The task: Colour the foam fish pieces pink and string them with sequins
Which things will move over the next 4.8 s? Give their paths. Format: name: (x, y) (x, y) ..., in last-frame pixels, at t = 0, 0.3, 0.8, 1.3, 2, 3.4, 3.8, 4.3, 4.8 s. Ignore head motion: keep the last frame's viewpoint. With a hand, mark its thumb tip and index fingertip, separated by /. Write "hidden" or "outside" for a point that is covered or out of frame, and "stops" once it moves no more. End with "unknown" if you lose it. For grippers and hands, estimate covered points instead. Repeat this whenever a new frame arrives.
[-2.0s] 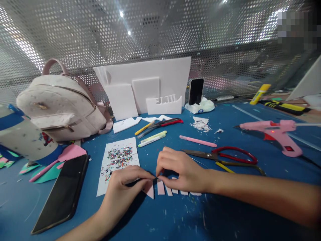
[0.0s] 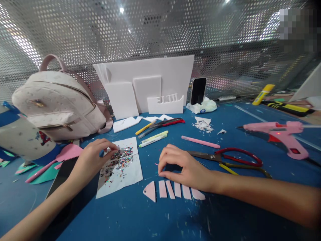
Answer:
left hand: (117, 149)/(116, 151) (121, 152)/(122, 153) (121, 151)/(122, 153) (141, 172)/(140, 176) (145, 177)/(144, 179) (141, 174)/(140, 176) stops

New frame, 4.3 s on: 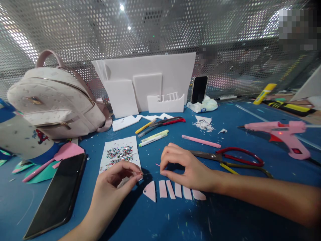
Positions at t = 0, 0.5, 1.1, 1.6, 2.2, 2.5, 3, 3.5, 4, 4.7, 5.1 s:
thin beading string: (155, 173) (156, 172) (156, 173) (156, 173) (159, 186) (160, 184) (160, 169) (158, 177) (159, 172) stops
left hand: (140, 173)/(139, 176) (140, 174)/(140, 176) (139, 174)/(140, 176) (139, 175)/(142, 178) (154, 183)/(153, 187) (156, 183)/(156, 185) (147, 182)/(156, 193) (144, 176)/(150, 177) (118, 148)/(118, 150) (116, 147)/(115, 149) (114, 148)/(116, 149)
right hand: (162, 171)/(164, 174) (162, 171)/(164, 172) (162, 170)/(164, 172) (162, 172)/(164, 174) (161, 187)/(162, 185) (161, 185)/(162, 183) (165, 163)/(161, 167) (160, 179)/(163, 181) (160, 171)/(165, 175) stops

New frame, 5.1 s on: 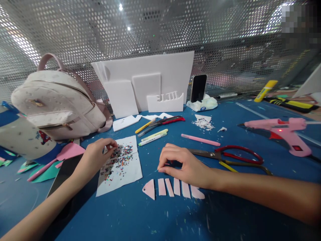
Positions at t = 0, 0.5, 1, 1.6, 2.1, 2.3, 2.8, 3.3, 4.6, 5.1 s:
thin beading string: (158, 170) (158, 170) (158, 168) (155, 171) (154, 172) (154, 173) (153, 173) (156, 179) (160, 170) (157, 180)
left hand: (114, 148)/(116, 148) (116, 148)/(117, 150) (133, 165)/(134, 170) (143, 175)/(141, 178) (144, 175)/(142, 178) (143, 174)/(142, 178) (142, 174)/(144, 179) (147, 180)/(151, 185) (154, 202)/(162, 210) (147, 183)/(151, 191)
right hand: (159, 169)/(163, 173) (159, 169)/(163, 173) (160, 167)/(164, 171) (162, 169)/(166, 173) (161, 171)/(164, 174) (161, 170)/(164, 173) (160, 170)/(163, 174) (159, 177)/(161, 179) (163, 160)/(164, 161) (158, 181)/(157, 178)

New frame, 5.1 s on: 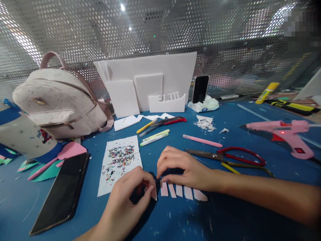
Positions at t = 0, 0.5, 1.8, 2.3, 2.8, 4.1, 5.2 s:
thin beading string: (160, 181) (160, 172) stops
left hand: (150, 184)/(154, 192) (130, 159)/(135, 158) (128, 160)/(130, 162) (123, 156)/(124, 158) (122, 156)/(123, 158) (127, 162)/(128, 168) (125, 158)/(130, 158)
right hand: (161, 181)/(160, 179) (162, 170)/(165, 172) stops

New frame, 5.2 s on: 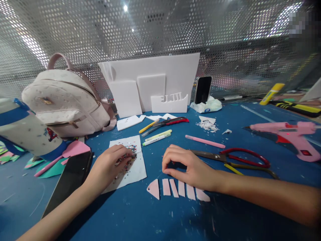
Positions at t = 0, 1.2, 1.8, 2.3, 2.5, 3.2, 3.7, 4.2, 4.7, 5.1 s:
thin beading string: (162, 172) (163, 178) (162, 179) (162, 182) (162, 185) (163, 187) (163, 189) (165, 186) (165, 171) (166, 165)
left hand: (128, 157)/(133, 157) (156, 180)/(152, 180) (157, 181)/(153, 180) (156, 182)/(155, 182) (157, 185)/(157, 189) (156, 188)/(159, 194) (158, 189)/(160, 195) (160, 191)/(164, 198) (159, 195)/(164, 205) (147, 177)/(152, 186)
right hand: (165, 170)/(168, 174) (168, 174)/(169, 178) (167, 176)/(169, 179) (166, 178)/(168, 180) (166, 180)/(168, 182) (165, 188)/(163, 185) (165, 194)/(164, 189) (165, 184)/(166, 185) (168, 169)/(168, 171) (170, 165)/(163, 164)

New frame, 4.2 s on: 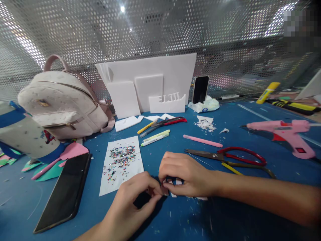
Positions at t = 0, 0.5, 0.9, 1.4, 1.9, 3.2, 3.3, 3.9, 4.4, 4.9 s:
thin beading string: (163, 186) (162, 171) (163, 165) (161, 178) (161, 178) (160, 179) (161, 179) (161, 178) (161, 170) (160, 180)
left hand: (157, 192)/(162, 198) (157, 196)/(162, 205) (145, 178)/(150, 187) (141, 161)/(147, 161) (114, 153)/(129, 150) (127, 144)/(127, 147) (128, 144)/(127, 147) (120, 146)/(117, 147) (141, 164)/(140, 163) (152, 180)/(154, 180)
right hand: (163, 185)/(164, 186) (166, 170)/(165, 171) (168, 166)/(160, 164) (162, 177)/(162, 179) (163, 176)/(164, 179) (164, 178)/(164, 181) (164, 178)/(164, 181) (164, 177)/(164, 180) (164, 169)/(166, 172) (165, 177)/(165, 179)

